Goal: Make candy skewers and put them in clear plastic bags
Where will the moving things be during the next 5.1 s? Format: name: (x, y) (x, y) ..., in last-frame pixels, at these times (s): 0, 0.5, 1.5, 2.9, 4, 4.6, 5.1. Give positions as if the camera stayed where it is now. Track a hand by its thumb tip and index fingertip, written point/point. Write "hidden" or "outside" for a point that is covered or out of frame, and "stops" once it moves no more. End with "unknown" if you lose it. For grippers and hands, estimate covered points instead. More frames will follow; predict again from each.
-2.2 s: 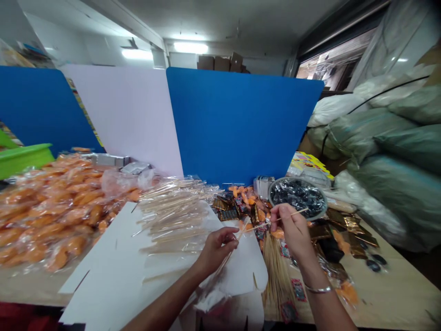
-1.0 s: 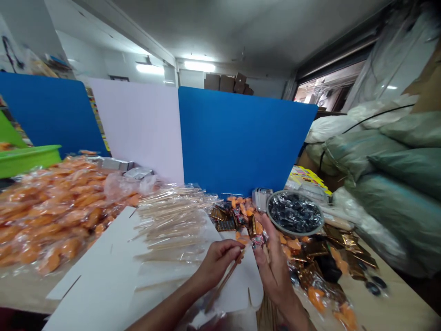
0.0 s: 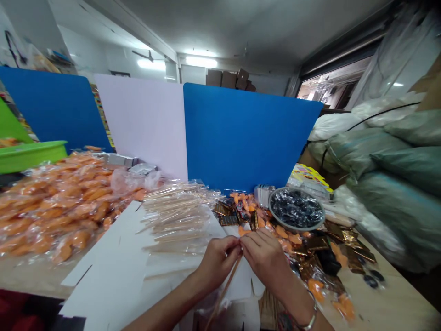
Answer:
small bunch of wooden skewers: (224, 291) (230, 294) (183, 266) (190, 254) stops
clear plastic sleeve bag: (225, 287) (232, 292) (184, 266) (190, 254) stops
small bunch of wooden skewers: hidden hidden hidden hidden (260, 258) (242, 284) (228, 283)
clear plastic sleeve bag: hidden hidden hidden (221, 299) (192, 296) (203, 294) (203, 294)
left hand: (242, 248)/(241, 260) (251, 260)/(247, 256) (217, 265)/(218, 269) (231, 292)/(224, 294) (198, 274)/(202, 275) (202, 279)/(207, 284) (198, 275)/(204, 280)
right hand: (242, 243)/(239, 250) (252, 244)/(249, 247) (274, 271)/(273, 278) unknown

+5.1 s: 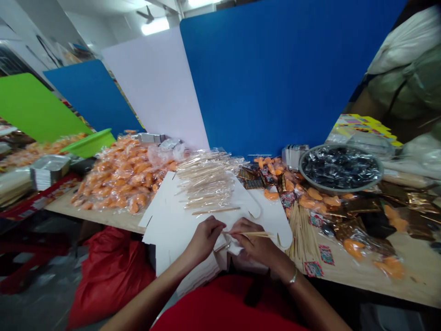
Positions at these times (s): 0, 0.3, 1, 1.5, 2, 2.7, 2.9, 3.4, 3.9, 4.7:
small bunch of wooden skewers: (249, 234) (238, 226) (293, 223) (265, 228) (253, 241) (247, 252) (250, 254) (257, 260) (251, 261) (202, 216)
clear plastic sleeve bag: (228, 240) (227, 241) (258, 242) (256, 242) (253, 242) (248, 250) (249, 252) (258, 257) (253, 259) (202, 216)
left hand: (222, 226)/(228, 230) (228, 228)/(233, 228) (263, 249)/(262, 226) (264, 220)/(266, 237) (265, 224)/(269, 232) (260, 218)/(265, 224) (261, 223)/(264, 231) (270, 234)/(267, 230) (271, 240)/(266, 233) (224, 209)/(224, 212)
right hand: (235, 235)/(228, 240) (235, 231)/(228, 228) (281, 225)/(279, 228) (276, 229)/(273, 206) (270, 216)/(272, 202) (265, 218)/(257, 214) (265, 220)/(261, 224) (274, 223)/(269, 224) (267, 231)/(261, 226) (293, 216)/(295, 225)

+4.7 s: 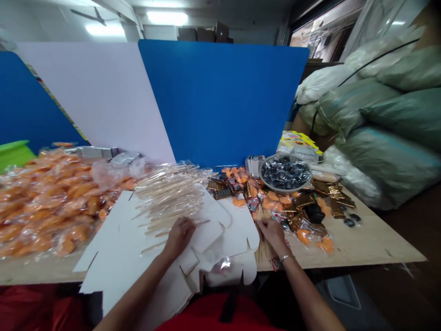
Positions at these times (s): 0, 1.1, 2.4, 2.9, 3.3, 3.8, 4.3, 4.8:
small bunch of wooden skewers: hidden (259, 236) (223, 236) (226, 236) (220, 244) (220, 235) (211, 246) (228, 236)
clear plastic sleeve bag: hidden (216, 259) (202, 262) (200, 264) (202, 264) (200, 266) (203, 265) (209, 264)
left hand: (194, 225)/(195, 229) (223, 254)/(220, 255) (206, 260)/(204, 248) (200, 258)/(204, 260) (201, 266)/(203, 260) (200, 269)/(203, 255) (199, 269)/(204, 253) (211, 264)/(207, 238)
right hand: (259, 220)/(262, 228) (256, 226)/(261, 233) (222, 238)/(220, 238) (224, 237)/(222, 236) (220, 247)/(215, 247) (217, 241)/(215, 241) (211, 253)/(205, 257) (216, 251)/(212, 255)

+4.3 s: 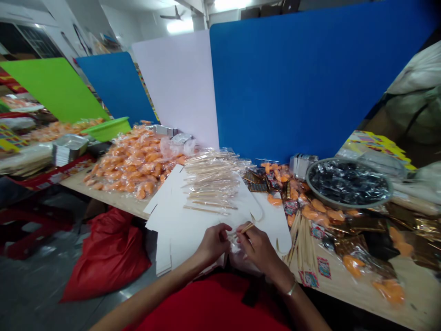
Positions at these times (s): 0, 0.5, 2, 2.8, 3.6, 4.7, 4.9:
small bunch of wooden skewers: (243, 229) (260, 226) (247, 234) (253, 244) (258, 250) (253, 248) (251, 246)
clear plastic sleeve bag: (232, 242) (238, 244) (249, 233) (253, 241) (259, 246) (254, 243) (252, 243)
left hand: (227, 244)/(232, 233) (241, 244)/(239, 221) (267, 213)/(276, 223) (268, 211)/(268, 221) (276, 221)/(277, 219) (271, 201)/(276, 210) (267, 200)/(272, 207)
right hand: (241, 235)/(236, 236) (247, 235)/(242, 237) (290, 216)/(291, 192) (274, 208)/(265, 202) (284, 208)/(281, 203) (289, 195)/(285, 193) (315, 194)/(312, 192)

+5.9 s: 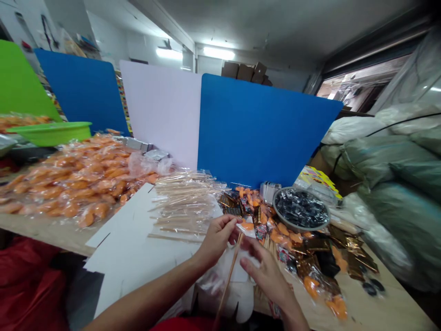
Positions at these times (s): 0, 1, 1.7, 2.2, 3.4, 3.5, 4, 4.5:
small bunch of wooden skewers: (229, 277) (251, 286) (208, 253) (186, 201) (201, 218) stops
clear plastic sleeve bag: (229, 273) (249, 279) (208, 253) (186, 201) (201, 218) stops
left hand: (239, 218)/(242, 222) (240, 245)/(241, 235) (209, 226)/(208, 234) (185, 200)/(184, 203) (186, 224)/(180, 229) (185, 225)/(182, 228) (181, 230)/(177, 229) (188, 238)/(188, 232)
right hand: (244, 251)/(243, 242) (242, 240)/(239, 256) (236, 259)/(235, 260) (260, 261)/(263, 275) outside (301, 318)/(297, 316) (273, 256)/(273, 257) (275, 256)/(272, 259)

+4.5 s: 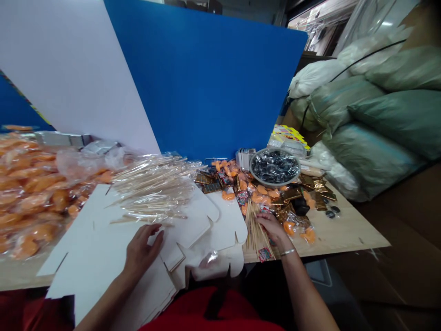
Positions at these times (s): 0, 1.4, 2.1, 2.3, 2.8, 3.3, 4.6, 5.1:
small bunch of wooden skewers: hidden hidden (271, 243) (265, 248) (291, 236) (267, 242) (204, 245) (211, 238)
clear plastic sleeve bag: hidden (205, 257) (205, 256) (205, 242) (198, 247) (197, 249) (186, 259) (199, 256)
small red and blue packet: (273, 240) (273, 240) (273, 240) (273, 240) (284, 240) hidden (281, 244) (281, 244)
small red and blue packet: (264, 255) (264, 255) (264, 255) (265, 255) (293, 249) hidden (292, 255) (292, 255)
left hand: (161, 234)/(160, 228) (205, 253)/(200, 255) (202, 257)/(195, 256) (195, 254)/(198, 249) (190, 255)/(185, 265) (188, 254)/(184, 265) (181, 266)/(187, 254) (201, 267)/(200, 238)
right hand: (256, 219)/(254, 222) (253, 216)/(257, 223) (266, 228)/(268, 236) (269, 258)/(263, 250) (291, 245)/(290, 244) (265, 243)/(265, 245) (202, 248)/(197, 252) (207, 243)/(202, 244)

